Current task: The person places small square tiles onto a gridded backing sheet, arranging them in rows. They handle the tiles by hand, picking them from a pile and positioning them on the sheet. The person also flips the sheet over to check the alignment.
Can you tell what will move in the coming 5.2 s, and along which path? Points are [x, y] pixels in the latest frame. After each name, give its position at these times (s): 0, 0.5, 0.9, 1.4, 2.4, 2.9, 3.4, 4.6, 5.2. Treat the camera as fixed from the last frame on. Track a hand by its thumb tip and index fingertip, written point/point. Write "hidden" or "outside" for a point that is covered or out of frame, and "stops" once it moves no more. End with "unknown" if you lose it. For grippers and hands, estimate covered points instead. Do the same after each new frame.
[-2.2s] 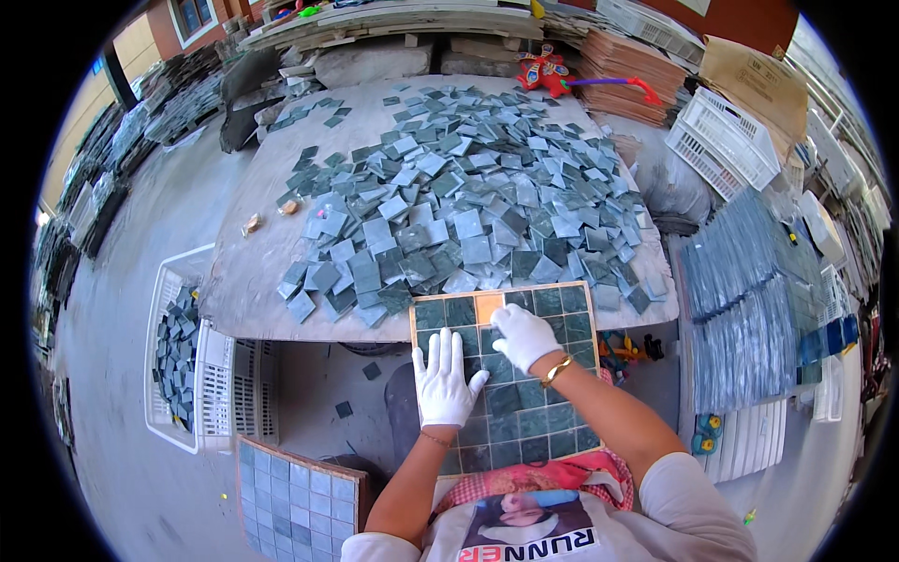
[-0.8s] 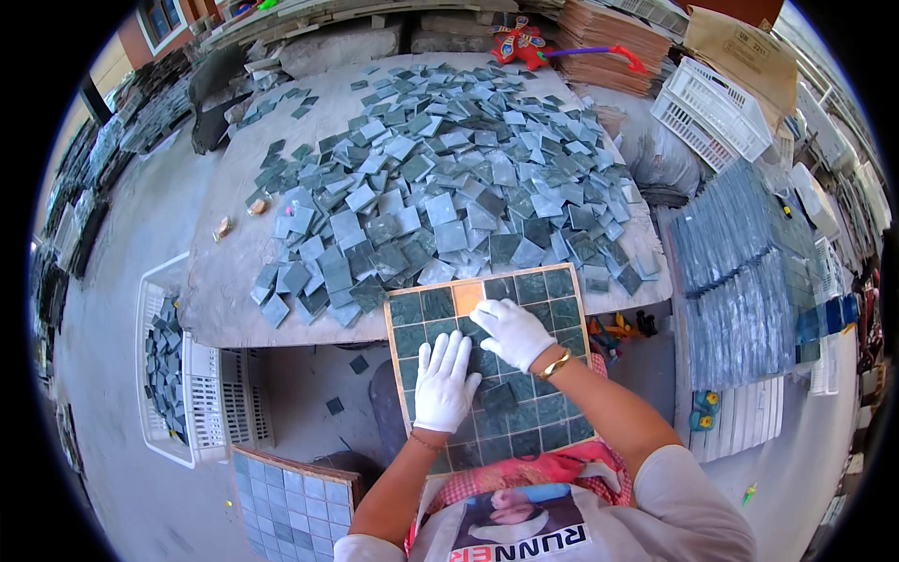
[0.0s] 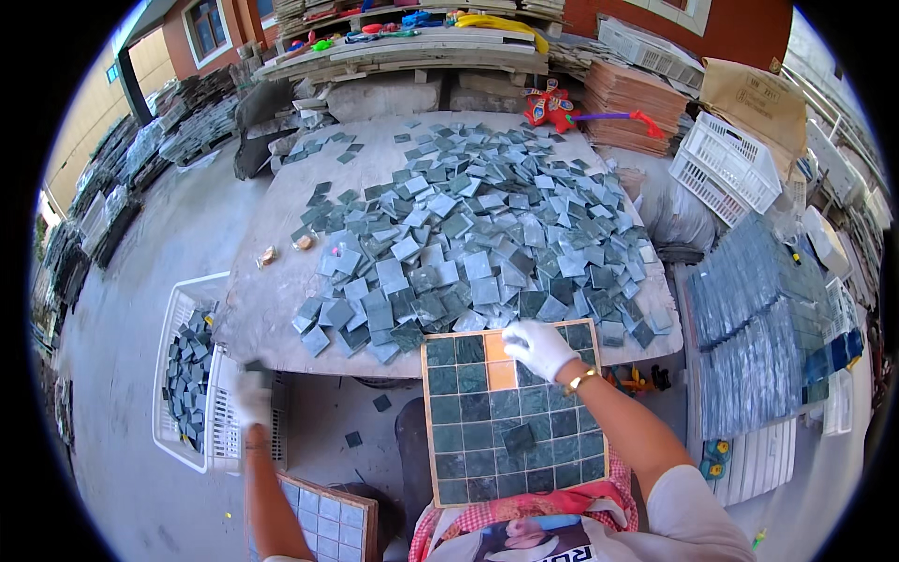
dark green square tile: hidden [512, 288] [516, 361] [510, 366] [500, 374] stops
dark green square tile: hidden hidden hidden hidden [546, 315] [510, 343] [490, 346] stops
dark green square tile: [518, 440] [518, 440] [518, 440] [518, 440] [518, 440] [518, 440] [518, 440] [446, 291] hidden
left hand: [250, 380]/[246, 366] [318, 445]/[315, 434] [390, 440]/[388, 425] [523, 391]/[517, 351] [524, 428]/[514, 390] [484, 466]/[485, 443] [501, 399]/[490, 360] [438, 312]/[421, 275] [271, 527]/[246, 516]
right hand: [507, 350]/[506, 337] [517, 278]/[512, 268] [515, 351]/[510, 344] [531, 345]/[530, 327] [552, 324]/[541, 311] [509, 332]/[506, 324] [559, 321]/[557, 306] [501, 384]/[522, 343] [542, 373]/[542, 331]

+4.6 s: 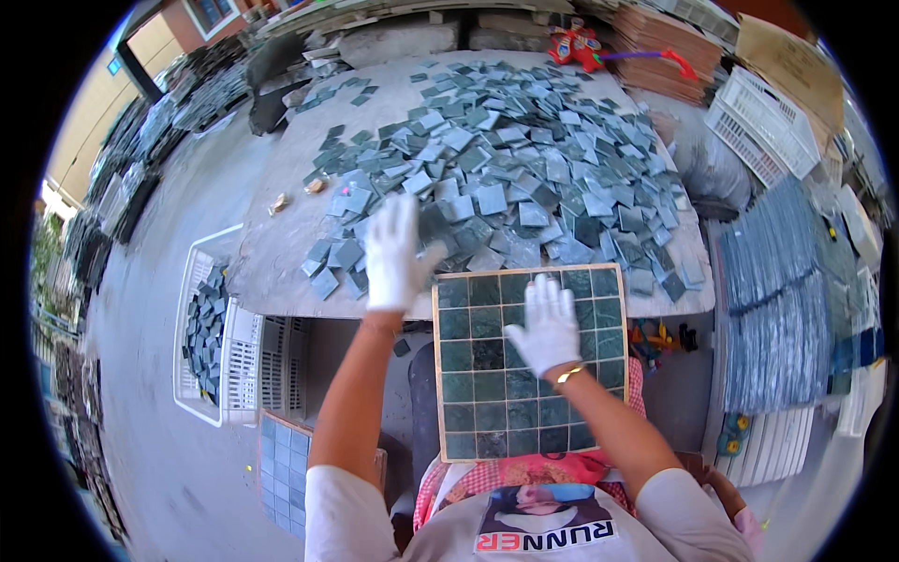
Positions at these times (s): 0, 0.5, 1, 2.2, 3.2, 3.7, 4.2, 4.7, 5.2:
orange backing board: hidden hidden hidden outside [522, 381] [505, 385] [491, 381] [495, 381] [493, 399]
left hand: [433, 255]/[412, 215] [274, 494]/[250, 484] outside outside [413, 428]/[418, 418] [403, 448]/[411, 448] [398, 455]/[401, 450] [405, 451]/[412, 444] [410, 452]/[416, 444]
right hand: [506, 333]/[528, 288] [552, 321]/[550, 275] [521, 414]/[498, 382] [508, 417]/[492, 391] [610, 421]/[597, 398] [608, 299]/[609, 296] [594, 293]/[596, 272] [606, 285]/[602, 278] [400, 232]/[389, 210]

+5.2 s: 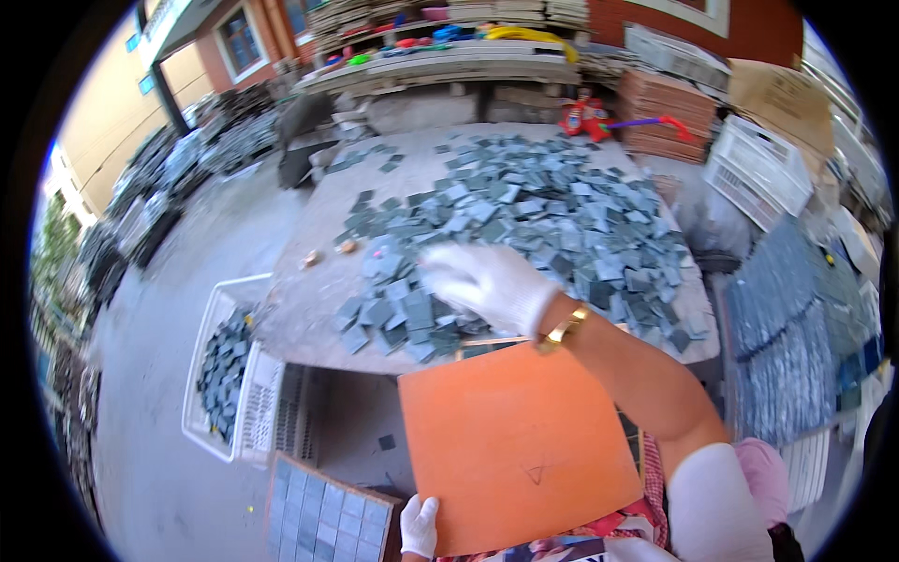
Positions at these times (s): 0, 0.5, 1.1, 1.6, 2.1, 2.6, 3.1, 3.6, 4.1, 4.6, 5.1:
orange backing board: [517, 450] [522, 442] [520, 440] [521, 430] [517, 431] [522, 433] [547, 417] [581, 352] [414, 303] [383, 321] [378, 344]
dark green square tile: hidden [478, 306] [477, 320] [613, 338] stops
left hand: [433, 496]/[439, 490] [444, 495]/[449, 493] [442, 491]/[447, 490] [432, 492]/[437, 489] [429, 493]/[434, 498] [429, 497]/[437, 494] [452, 459]/[448, 462] [447, 400]/[463, 381] [293, 417]/[299, 390] [271, 435]/[284, 410] [273, 451]/[284, 425]
right hand: [452, 288]/[440, 269] [496, 316]/[496, 295] [486, 317]/[486, 304] [617, 329]/[613, 322] [607, 337]/[614, 304] [621, 445]/[625, 423] [633, 441]/[644, 416] [708, 356]/[681, 338] [534, 366]/[527, 338] [532, 368]/[532, 335] [525, 380]/[528, 342]

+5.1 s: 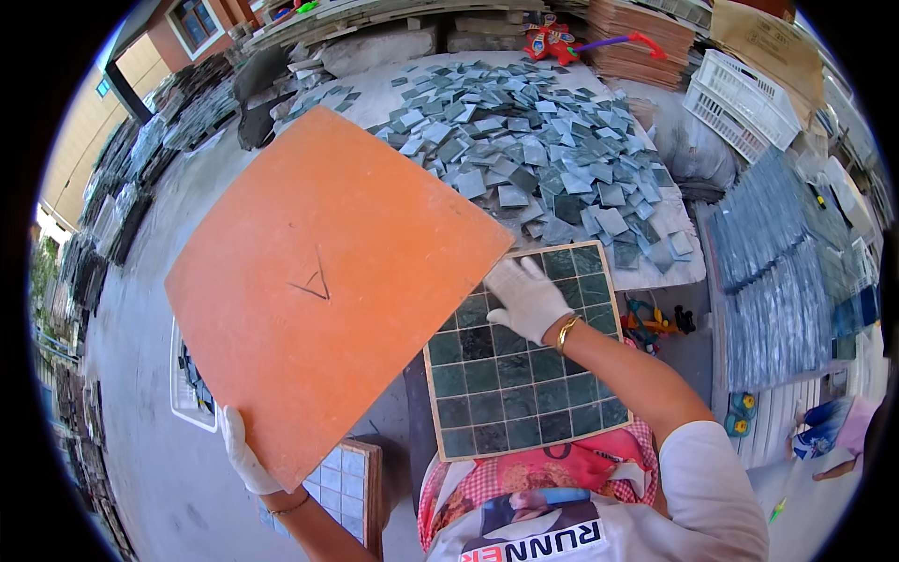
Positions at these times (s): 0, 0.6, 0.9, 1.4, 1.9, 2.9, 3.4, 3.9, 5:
yellow gridded tile tray: [523, 357] [523, 357] [523, 357] hidden hidden hidden [528, 344] [526, 377] [527, 351]
orange backing board: [323, 278] [303, 290] [312, 292] [497, 346] [529, 350] [521, 346] [528, 328] [529, 394] hidden
left hand: [227, 408]/[239, 379] [224, 423]/[231, 394] [231, 425]/[239, 397] [400, 420]/[403, 400] [434, 391]/[425, 401] [433, 355]/[437, 347] [426, 346]/[424, 323] [398, 362]/[411, 346] [477, 405]/[459, 368]
right hand: [492, 307]/[492, 266] [493, 280]/[499, 269] [503, 291]/[501, 274] [636, 370]/[629, 361] [625, 388]/[634, 392] [603, 332]/[603, 341] [612, 326]/[605, 316] [627, 337]/[615, 319] [614, 370]/[623, 331]

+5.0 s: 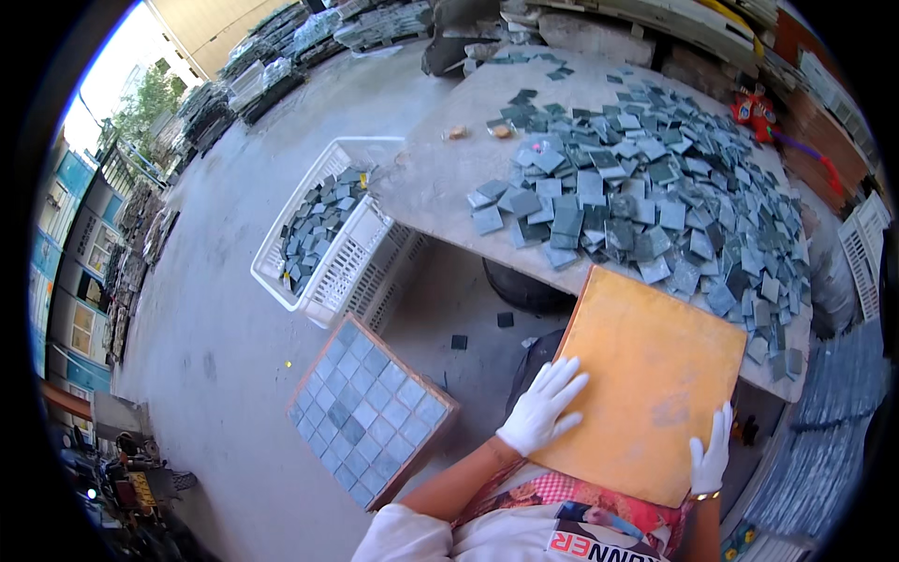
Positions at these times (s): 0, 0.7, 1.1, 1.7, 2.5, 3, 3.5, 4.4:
yellow gridded tile tray: [643, 386] [682, 391] [706, 202] [698, 207] stops
orange backing board: hidden hidden [640, 391] [640, 391] [642, 388] [640, 397] [555, 392] [360, 409]
square arrangement of green-grey tiles: hidden hidden [640, 391] [640, 391] [642, 388] [640, 397] [555, 392] [360, 409]
left hand: [579, 414]/[584, 372] [454, 392]/[523, 332] [611, 227]/[596, 203] [643, 351]/[651, 298] [599, 447]/[612, 395] [536, 382]/[537, 387] [446, 424]/[453, 417] [324, 476]/[334, 485]
right hand: [692, 441]/[718, 410] [794, 489]/[794, 423] [745, 288]/[774, 274] [656, 361]/[681, 318] [670, 466]/[704, 445] [692, 460]/[695, 454] [666, 437]/[671, 421] [430, 397]/[433, 393]

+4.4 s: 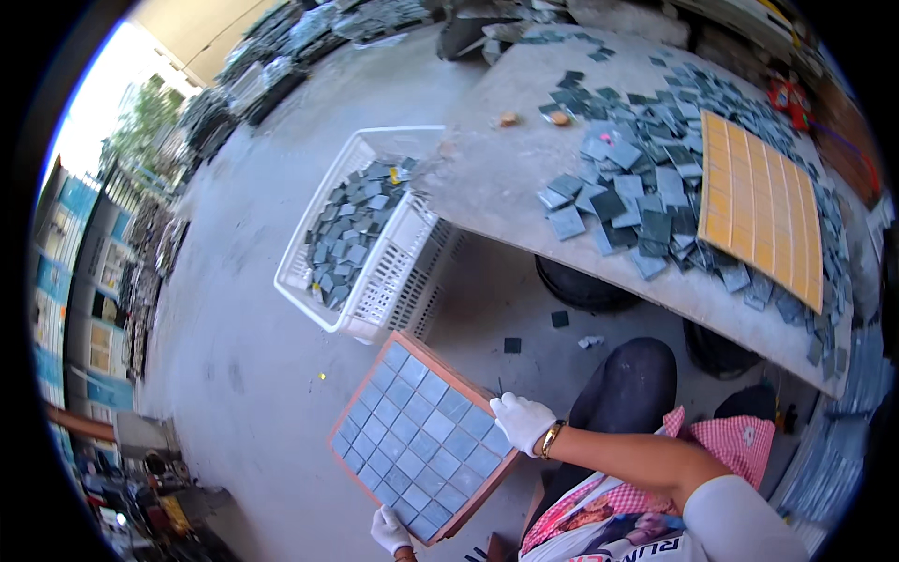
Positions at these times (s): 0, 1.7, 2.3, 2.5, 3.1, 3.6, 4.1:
yellow gridded tile tray: [766, 208] [762, 230] [712, 393] [697, 387] [727, 389] stops
orange backing board: [421, 437] [440, 434] hidden hidden hidden hidden hidden
square arrangement of green-grey tiles: [421, 437] [440, 434] hidden hidden hidden hidden hidden
bunch of loose green-grey tiles: hidden hidden hidden hidden [768, 242] [774, 250] [752, 291]
left hand: [381, 504]/[391, 511] [460, 392]/[462, 372] [629, 414]/[629, 393] [607, 406]/[605, 384] [732, 199]/[718, 165] [765, 216]/[762, 216] [766, 272]/[759, 263]
right hand: [502, 420]/[504, 414] [784, 309]/[778, 298] [712, 482]/[691, 475] [735, 517]/[726, 517] [814, 266]/[827, 265] [804, 257]/[807, 252] [761, 319]/[764, 296]

